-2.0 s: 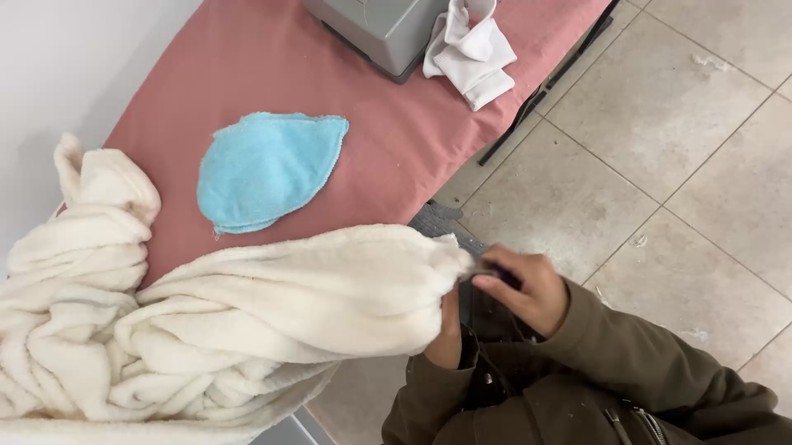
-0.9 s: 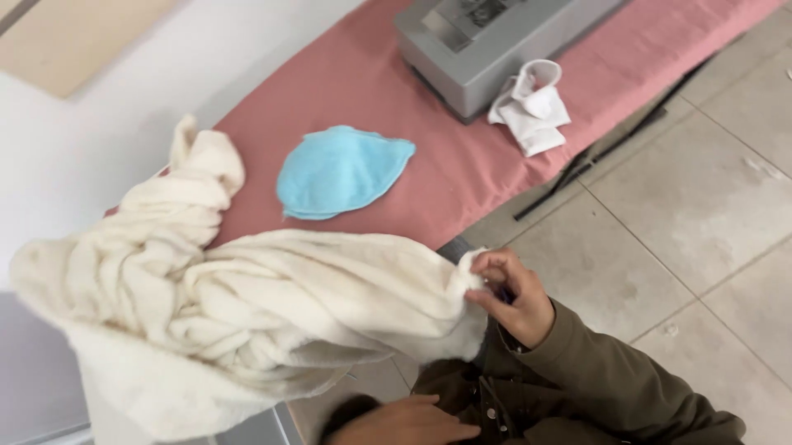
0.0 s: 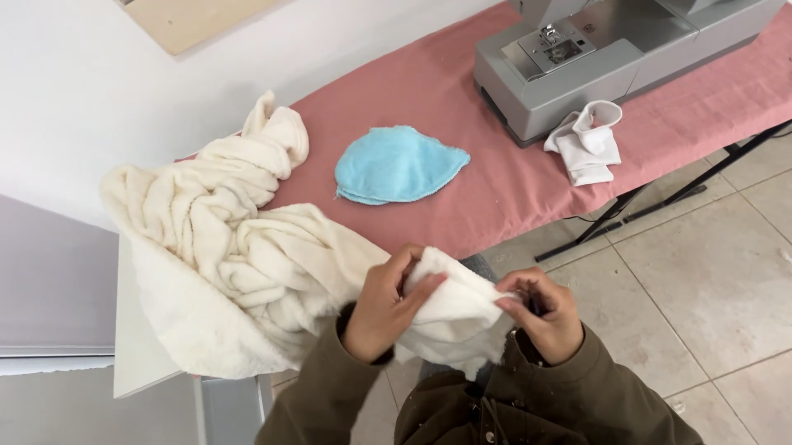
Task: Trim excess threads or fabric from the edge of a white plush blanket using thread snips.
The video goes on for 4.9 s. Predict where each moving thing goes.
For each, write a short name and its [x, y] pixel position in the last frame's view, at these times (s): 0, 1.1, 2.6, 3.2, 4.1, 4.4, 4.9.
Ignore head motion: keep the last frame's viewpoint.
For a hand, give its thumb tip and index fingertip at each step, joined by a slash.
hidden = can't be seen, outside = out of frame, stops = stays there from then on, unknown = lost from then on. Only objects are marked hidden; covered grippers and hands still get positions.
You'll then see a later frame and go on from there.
dark blue thread snips: [530, 300] [540, 308] [531, 334] [533, 328] [534, 324] stops
left hand: [443, 278]/[435, 265] [475, 312]/[466, 297] [467, 283]/[484, 292] [470, 279]/[488, 289] [476, 285]/[490, 300] [478, 285]/[493, 298] [484, 288]/[493, 305]
right hand: [501, 303]/[503, 288] [513, 307]/[512, 290] [507, 340]/[512, 322] [512, 336]/[516, 320] [514, 330]/[516, 317] stops

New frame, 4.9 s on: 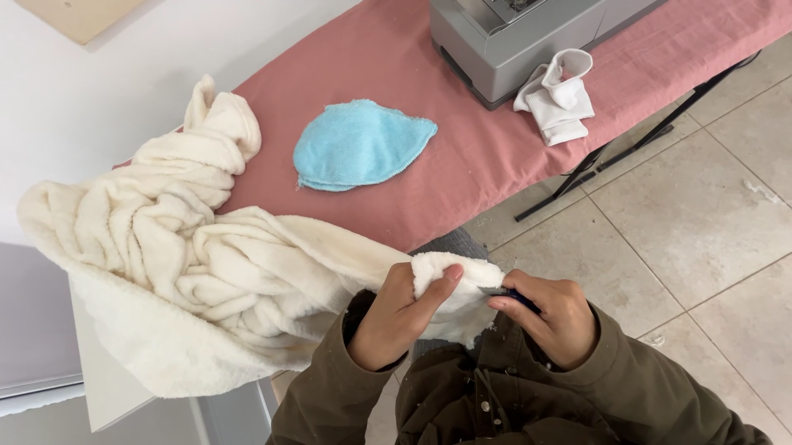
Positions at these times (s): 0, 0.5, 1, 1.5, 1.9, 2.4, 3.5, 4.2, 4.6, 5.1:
dark blue thread snips: [512, 295] [510, 295] [509, 295] [507, 298] [506, 298] [506, 298] [523, 299] [538, 255] [524, 292] [535, 254]
left hand: [458, 270]/[469, 286] [467, 276]/[480, 284] [470, 278]/[478, 289] [463, 276]/[476, 286] [467, 279]/[483, 286] [471, 282]/[482, 282] [474, 285]/[477, 277] [476, 281]/[480, 275] [482, 289]/[486, 275] [472, 273]/[475, 268]
right hand: [492, 304]/[497, 297] [491, 306]/[497, 293] [490, 308]/[493, 293] [491, 315]/[499, 292] [487, 313]/[492, 290] [490, 309]/[491, 295] [487, 294]/[504, 270] [511, 254]/[512, 247] [518, 277]/[496, 260] [503, 257]/[507, 253]

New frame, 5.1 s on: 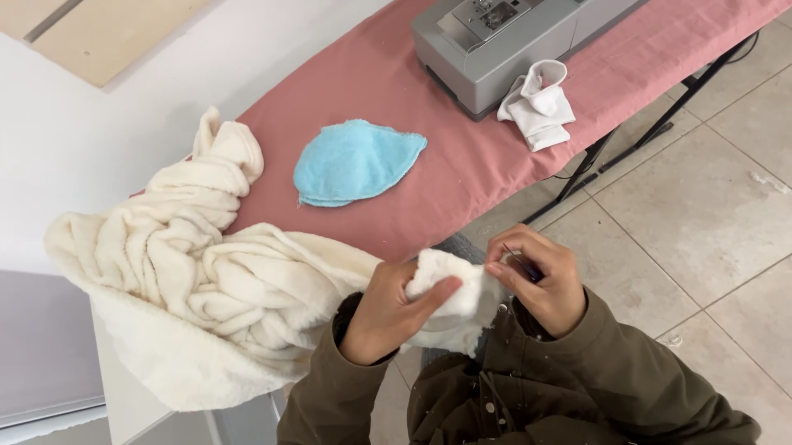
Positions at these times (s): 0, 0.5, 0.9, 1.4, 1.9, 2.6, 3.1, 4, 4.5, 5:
dark blue thread snips: [521, 263] [516, 269] [513, 304] [507, 303] [504, 299] [509, 294] [507, 294] [508, 294] [508, 295] [524, 294]
left hand: [457, 283]/[462, 279] [455, 290]/[458, 293] [458, 290]/[461, 286] [452, 283]/[452, 296] [451, 280]/[444, 302] [454, 287]/[456, 293] [460, 290]/[457, 292] [453, 289]/[434, 305] [443, 280]/[442, 297] [466, 303]/[462, 295]
right hand: [491, 267]/[494, 263] [499, 280]/[502, 252] [494, 318]/[498, 287] [491, 317]/[494, 292] [487, 311]/[491, 289] [492, 297]/[490, 289] [489, 300]/[488, 290] [489, 299]/[489, 291] [494, 312]/[499, 291] [486, 293]/[494, 285]

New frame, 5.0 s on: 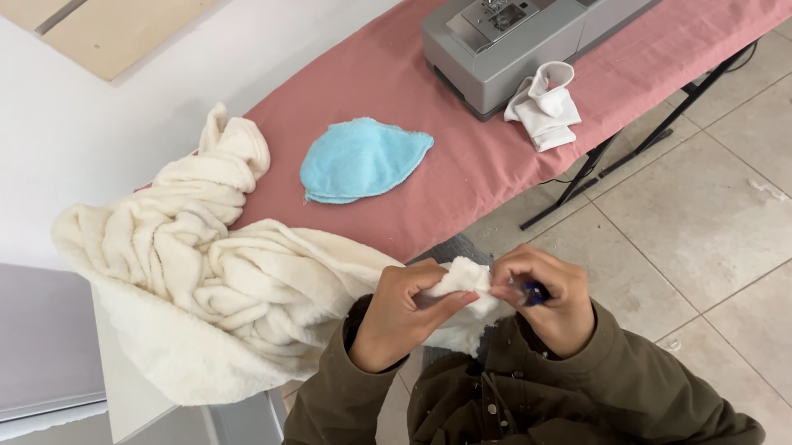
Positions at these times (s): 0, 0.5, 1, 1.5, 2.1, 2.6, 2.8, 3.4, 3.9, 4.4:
dark blue thread snips: [530, 292] [534, 293] [536, 298] [526, 298] [533, 290] [515, 288] [509, 294] [514, 299] [515, 291] [503, 290]
left hand: [471, 300]/[468, 292] [467, 294]/[457, 296] [470, 291]/[456, 301] [481, 309]/[474, 282] [483, 316]/[463, 300] [477, 290]/[464, 281] [467, 277]/[466, 266] [470, 275]/[465, 268] [463, 276]/[463, 267] [458, 285]/[452, 276]
right hand: [491, 290]/[500, 282] [494, 303]/[506, 262] [505, 270]/[504, 266] [507, 271]/[500, 268] [504, 269]/[507, 263] [490, 284]/[487, 265] [503, 297]/[481, 271] [495, 290]/[483, 276] [487, 285]/[484, 273] [488, 281]/[474, 265]

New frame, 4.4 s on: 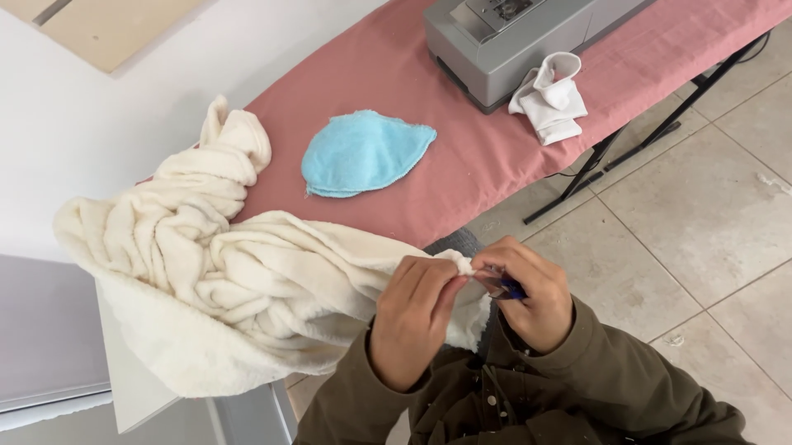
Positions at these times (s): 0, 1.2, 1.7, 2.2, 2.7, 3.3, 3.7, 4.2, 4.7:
dark blue thread snips: [506, 287] [494, 318] [494, 313] [497, 315] [497, 312] [518, 283] [510, 295] [502, 288] [521, 352]
left hand: [461, 281]/[455, 272] [458, 288]/[460, 282] [466, 289]/[468, 282] [465, 289]/[469, 282] [468, 292]/[473, 283] [474, 296]/[474, 296] [473, 292]/[469, 293] [476, 311]/[476, 303] [465, 307]/[460, 310]
right hand: [491, 277]/[477, 261] [502, 298]/[482, 331] [500, 297]/[487, 324] [503, 297]/[498, 327] [504, 296]/[496, 326] [499, 290]/[485, 287] [484, 297]/[479, 289] [484, 301]/[471, 288] [515, 333]/[499, 353]

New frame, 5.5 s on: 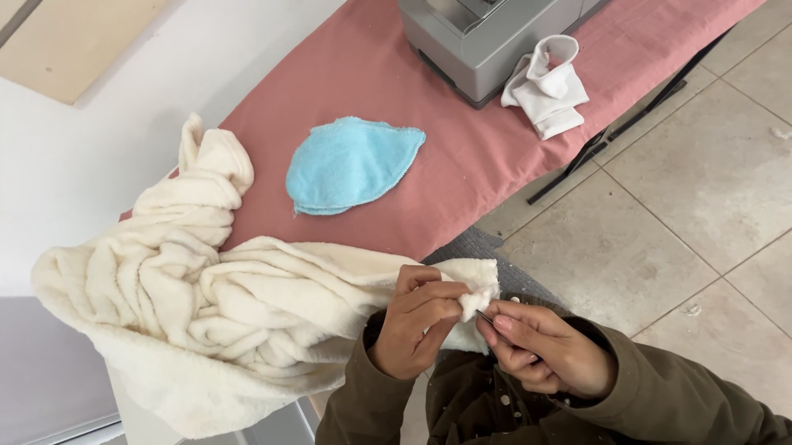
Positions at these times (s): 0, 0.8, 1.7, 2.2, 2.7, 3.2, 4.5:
dark blue thread snips: [495, 326] [496, 327] [500, 301] [499, 294] [493, 273] [497, 342] [491, 331]
left hand: [459, 314]/[458, 315] [460, 313]/[460, 313] [475, 303]/[457, 310] [464, 299]/[449, 316] [476, 328]/[465, 333] [459, 314]/[448, 324] [462, 320]/[443, 328]
right hand: [503, 318]/[484, 341] [501, 314]/[490, 344] [476, 306]/[470, 286] [486, 308]/[477, 306] [482, 300]/[472, 281] [503, 323]/[487, 354] [502, 327]/[507, 353]

